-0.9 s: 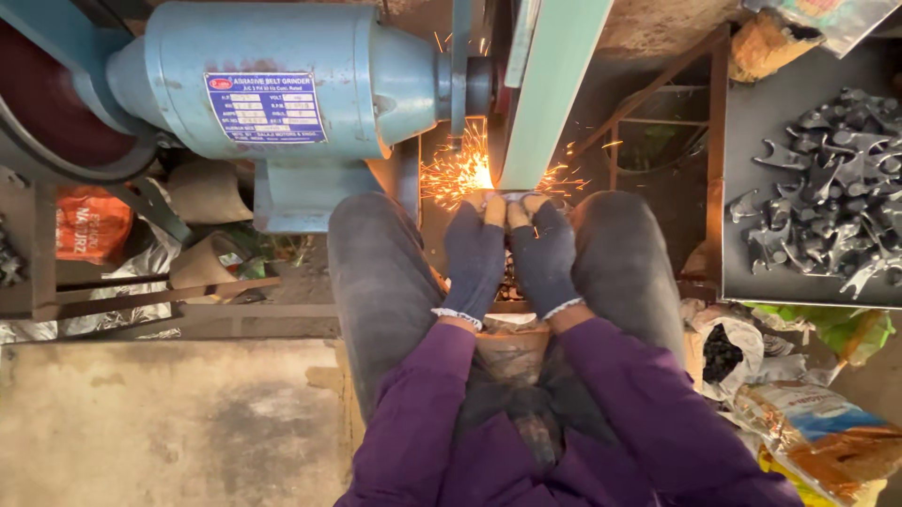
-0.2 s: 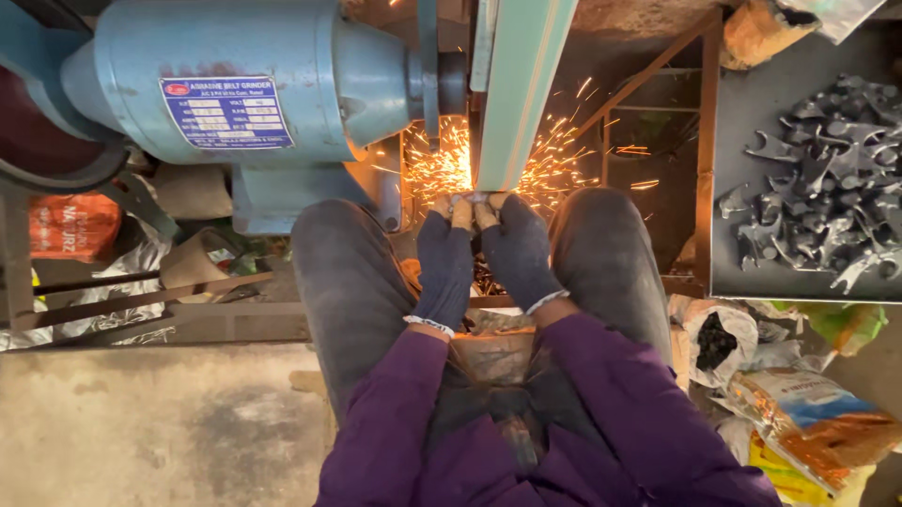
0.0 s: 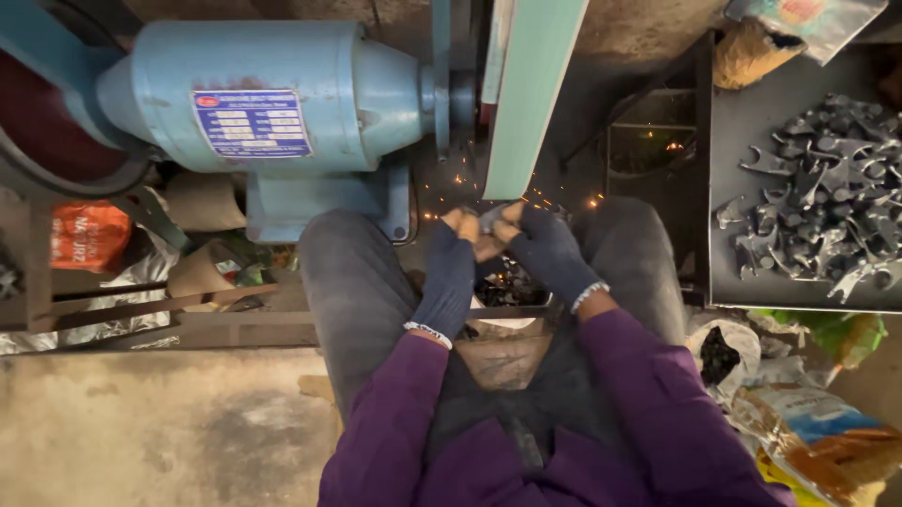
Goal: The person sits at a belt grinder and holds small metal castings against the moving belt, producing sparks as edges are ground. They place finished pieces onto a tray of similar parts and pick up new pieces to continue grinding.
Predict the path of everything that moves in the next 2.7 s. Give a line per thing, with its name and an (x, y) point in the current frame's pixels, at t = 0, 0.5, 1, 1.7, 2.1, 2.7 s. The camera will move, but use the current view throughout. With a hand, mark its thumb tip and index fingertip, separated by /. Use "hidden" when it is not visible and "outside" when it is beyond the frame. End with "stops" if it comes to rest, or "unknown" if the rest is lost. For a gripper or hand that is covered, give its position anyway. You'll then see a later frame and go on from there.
small forked metal casting: (492, 220) (502, 218) (502, 238) (496, 212) (504, 211) hidden
left hand: (474, 218)/(480, 215) (480, 219)/(498, 221) (492, 236)/(497, 242) (474, 213)/(498, 214) (495, 219)/(494, 218) (516, 260)/(496, 242)
right hand: (499, 229)/(502, 213) (498, 241)/(484, 211) (494, 280)/(502, 216) (488, 217)/(481, 210) (509, 225)/(507, 212) (702, 223)/(725, 186)

